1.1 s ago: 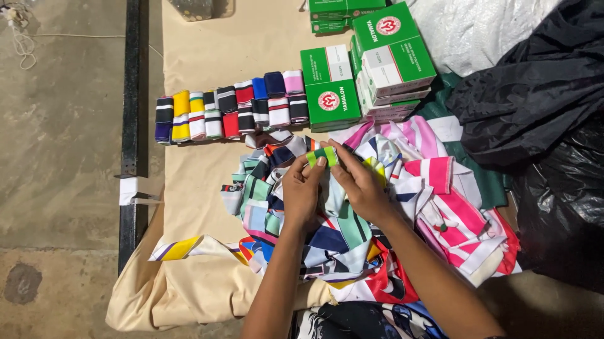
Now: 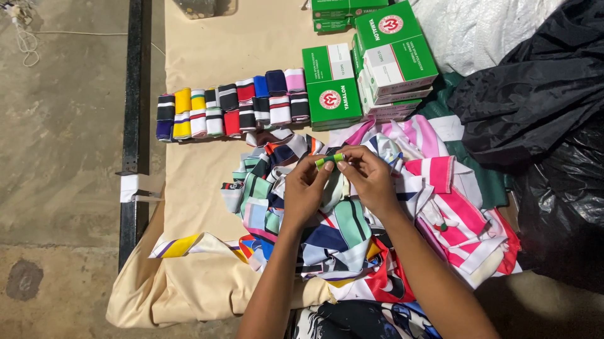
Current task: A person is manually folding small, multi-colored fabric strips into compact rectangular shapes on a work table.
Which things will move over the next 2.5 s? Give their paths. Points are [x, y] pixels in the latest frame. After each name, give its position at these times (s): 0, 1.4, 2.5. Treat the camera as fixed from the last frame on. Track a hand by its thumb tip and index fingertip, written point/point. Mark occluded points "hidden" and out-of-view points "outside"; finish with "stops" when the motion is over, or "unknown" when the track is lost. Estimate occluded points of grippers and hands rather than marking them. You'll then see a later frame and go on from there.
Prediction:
right hand: [339, 165]/[340, 156] [343, 165]/[338, 160] [341, 168]/[341, 143]

